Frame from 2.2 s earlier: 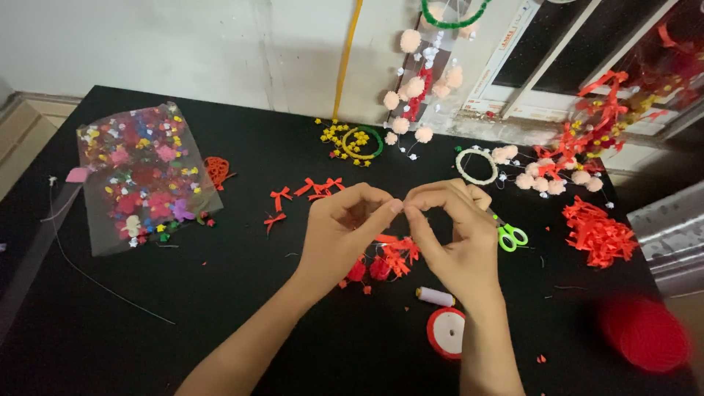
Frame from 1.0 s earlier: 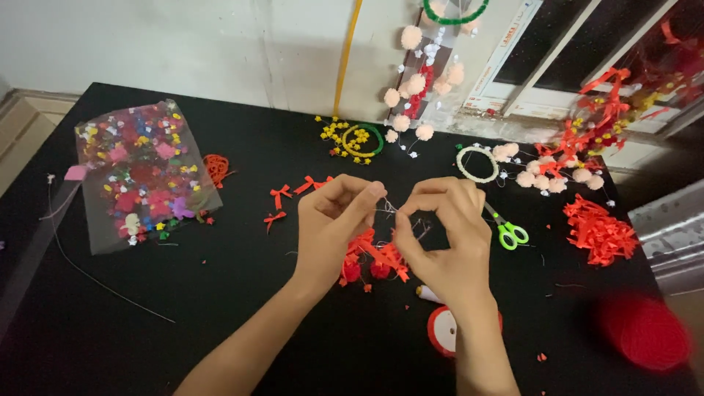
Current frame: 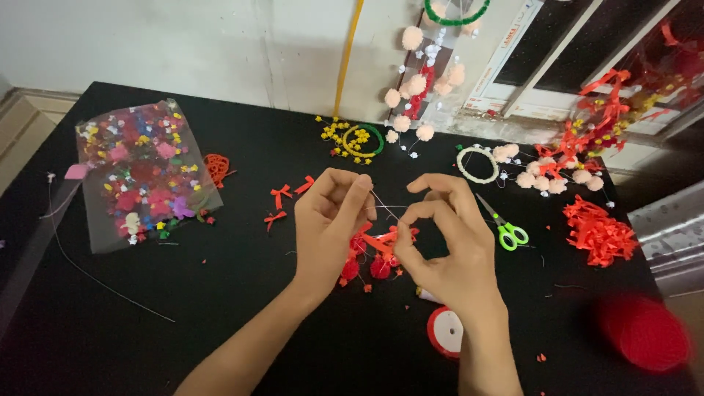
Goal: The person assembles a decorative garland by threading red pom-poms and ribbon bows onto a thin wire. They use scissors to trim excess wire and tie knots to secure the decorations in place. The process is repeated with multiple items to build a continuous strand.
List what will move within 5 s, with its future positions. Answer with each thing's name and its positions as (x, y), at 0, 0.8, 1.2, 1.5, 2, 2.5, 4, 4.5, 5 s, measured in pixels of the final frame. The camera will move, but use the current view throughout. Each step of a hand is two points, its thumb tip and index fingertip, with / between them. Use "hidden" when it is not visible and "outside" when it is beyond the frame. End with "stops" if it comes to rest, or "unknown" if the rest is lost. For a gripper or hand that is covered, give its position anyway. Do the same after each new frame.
left hand: (366, 179)/(375, 187) (368, 181)/(374, 192) (378, 185)/(379, 197) (383, 189)/(386, 199) (394, 198)/(400, 207) (406, 213)/(409, 203) (401, 225)/(406, 214) (402, 222)/(408, 207) (389, 208)/(391, 189)
right hand: (409, 223)/(403, 224) (406, 227)/(398, 229) (413, 218)/(403, 223) (408, 221)/(399, 224) (411, 217)/(396, 214) (416, 215)/(408, 206) (411, 220)/(407, 227) (412, 220)/(409, 225) (433, 207)/(432, 205)

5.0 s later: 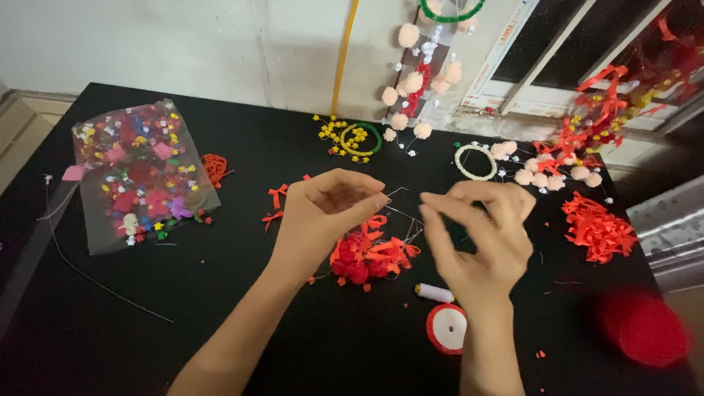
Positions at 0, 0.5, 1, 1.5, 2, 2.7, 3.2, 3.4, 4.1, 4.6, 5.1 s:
green-handled scissors: (503, 226) (503, 226) (503, 226) (503, 226) (503, 226) (503, 226) (503, 226) (503, 226) (503, 226) (503, 226) (525, 183)
left hand: (384, 205)/(385, 186) (393, 210)/(393, 193) (393, 214)/(400, 203) (383, 203)/(382, 191) (389, 205)/(387, 194) (382, 195)/(377, 186) (374, 187)/(371, 178) (374, 194)/(383, 186) (393, 210)/(395, 205) (382, 195)/(384, 196) (366, 186)/(372, 193)
right hand: (427, 203)/(425, 201) (400, 204)/(391, 200) (405, 198)/(398, 206) (405, 200)/(400, 200) (393, 203)/(390, 200) (408, 210)/(399, 216) (407, 221)/(396, 225) (417, 218)/(409, 221) (454, 193)/(442, 194) (522, 234)/(521, 235) (528, 200)/(527, 195)

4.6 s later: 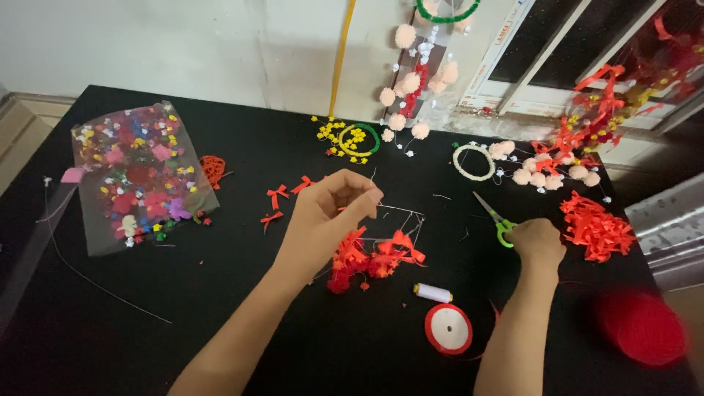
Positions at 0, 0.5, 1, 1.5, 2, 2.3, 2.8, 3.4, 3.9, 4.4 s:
wire garland with red bows and pom-poms: (374, 250) (363, 246) (361, 245) (361, 247) (361, 248) (363, 249) (362, 263) (362, 260) (363, 260) (376, 251)
green-handled scissors: (502, 224) (522, 181) (435, 240) (428, 240) (432, 247) (434, 248) (464, 221) (527, 249) (497, 211) (497, 211)
left hand: (378, 193)/(381, 194) (363, 184)/(369, 191) (361, 184)/(369, 189) (364, 189)/(371, 194) (371, 193)/(377, 202) (374, 197)/(380, 203) (370, 193)/(377, 198) (374, 195)/(380, 201) (371, 192)/(377, 198) (384, 213)/(384, 212)
right hand: (521, 233)/(520, 234) (525, 199)/(524, 193) (442, 262)/(446, 256) (438, 262)/(441, 254) (445, 268)/(446, 262) (450, 267)/(450, 269) (473, 244)/(462, 240) (540, 264)/(551, 257) (471, 210)/(471, 256) (402, 204)/(405, 237)

